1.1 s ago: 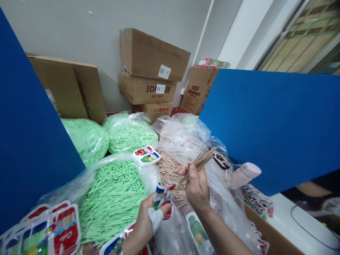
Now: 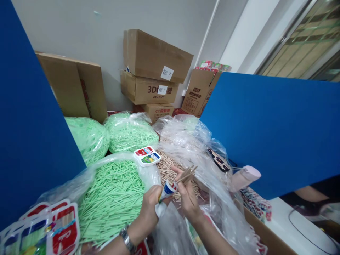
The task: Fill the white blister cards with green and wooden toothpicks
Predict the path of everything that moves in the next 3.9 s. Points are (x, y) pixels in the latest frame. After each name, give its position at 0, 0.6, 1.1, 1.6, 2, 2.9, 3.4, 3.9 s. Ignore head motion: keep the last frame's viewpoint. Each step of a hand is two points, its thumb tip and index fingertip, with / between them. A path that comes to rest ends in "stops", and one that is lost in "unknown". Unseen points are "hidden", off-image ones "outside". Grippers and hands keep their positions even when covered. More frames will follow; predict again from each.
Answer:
printed soda-design pouch: (168, 191) (179, 177) (180, 180) (174, 186) (169, 187) (145, 186) (125, 192) (97, 193)
left hand: (169, 195)/(167, 201) (176, 185)/(176, 188) (178, 188)/(178, 191) (179, 193)/(177, 194) (176, 195)/(171, 196) (141, 192)/(136, 190) (121, 199)/(118, 212) (91, 206)/(74, 220)
right hand: (180, 182)/(174, 175) (191, 168)/(183, 166) (196, 164)/(188, 165) (196, 162)/(191, 163) (184, 176)/(181, 171) (163, 180)/(161, 183) (123, 189)/(133, 189) (132, 204)/(132, 204)

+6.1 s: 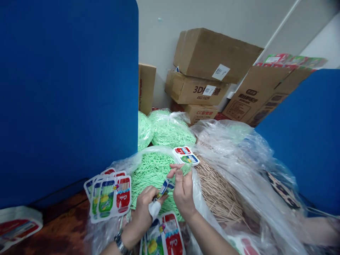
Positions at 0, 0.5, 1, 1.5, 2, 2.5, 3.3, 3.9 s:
printed soda-design pouch: (166, 187) (163, 187) (148, 175) (145, 176) (151, 181) (159, 190) (158, 207) (163, 225)
bunch of green sticks: (182, 171) (167, 182) hidden hidden hidden hidden hidden hidden
small pinch of green sticks: hidden hidden hidden hidden (164, 192) (169, 174) hidden hidden
left hand: (163, 196)/(156, 205) (163, 194)/(157, 201) (146, 186)/(141, 193) (142, 186)/(138, 192) (147, 192)/(144, 196) (158, 199)/(149, 206) (156, 204)/(151, 213) (165, 245)/(158, 206)
right hand: (179, 171)/(174, 174) (172, 177)/(164, 166) (170, 184)/(169, 183) (160, 195)/(159, 196) (166, 192)/(165, 195) (168, 178)/(173, 164) (171, 192)/(163, 178) (178, 207)/(173, 203)

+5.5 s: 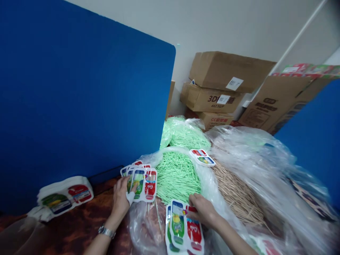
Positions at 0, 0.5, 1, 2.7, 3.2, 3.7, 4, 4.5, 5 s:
printed soda-design pouch: (186, 225) (189, 219) (177, 199) (194, 208) (194, 205) (195, 202) (195, 203) (197, 202) (220, 195)
bunch of tan sticks: hidden hidden hidden hidden hidden (255, 202) (246, 203) (257, 198) (247, 194)
right hand: (192, 214)/(192, 207) (190, 200)/(192, 206) (194, 205)/(189, 198) (256, 207)/(249, 205) (263, 212)/(258, 213) (253, 203)/(251, 211) (243, 203)/(243, 207) (253, 192)/(250, 197) unknown

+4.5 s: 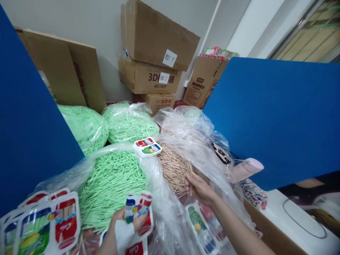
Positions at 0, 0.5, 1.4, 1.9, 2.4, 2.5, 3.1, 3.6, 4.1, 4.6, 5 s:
printed soda-design pouch: (138, 212) (161, 191) (160, 188) (144, 211) (123, 233) (122, 234) (137, 241) (130, 230) (126, 219) (122, 207) (124, 203)
bunch of tan sticks: (190, 178) (182, 180) (165, 183) hidden hidden hidden hidden hidden hidden hidden hidden
bunch of green sticks: hidden hidden hidden hidden hidden hidden hidden (137, 187) (135, 181) (143, 166) (135, 176)
left hand: (146, 214)/(143, 215) (163, 195)/(160, 201) (164, 189)/(161, 191) (149, 215)/(140, 224) (128, 240)/(122, 254) (127, 244)/(120, 251) outside (129, 248)/(125, 253) (127, 234)/(119, 242) (123, 215)/(109, 233) (123, 211)/(114, 228)

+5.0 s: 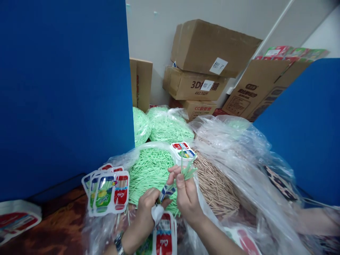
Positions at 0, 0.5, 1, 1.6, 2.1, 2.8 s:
printed soda-design pouch: (167, 193) (166, 189) (166, 186) (164, 192) (166, 194) (162, 194)
bunch of green sticks: (185, 172) (177, 176) (168, 180) hidden hidden hidden
left hand: (165, 199)/(159, 209) (164, 196)/(161, 204) (166, 190)/(158, 198) (168, 196)/(160, 203) (165, 192)/(162, 202) (162, 197)/(163, 192)
right hand: (180, 176)/(171, 181) (175, 179)/(173, 166) (174, 183)/(170, 166) (170, 185)/(163, 177) (179, 181)/(176, 168) (173, 188)/(170, 188)

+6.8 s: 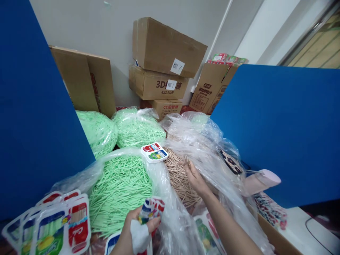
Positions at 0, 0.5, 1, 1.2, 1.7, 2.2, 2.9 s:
printed soda-design pouch: (151, 212) (160, 198) (158, 196) (160, 196) (164, 191) (141, 217) (101, 202)
bunch of tan sticks: (186, 163) (187, 172) (180, 178) (177, 180) hidden hidden hidden
left hand: (160, 218)/(157, 217) (162, 204)/(159, 209) (159, 201)/(154, 210) (160, 200)/(156, 209) (170, 198)/(166, 202) (141, 219)/(132, 229) (102, 215)/(90, 228)
right hand: (186, 165)/(181, 164) (183, 176)/(173, 176) unknown

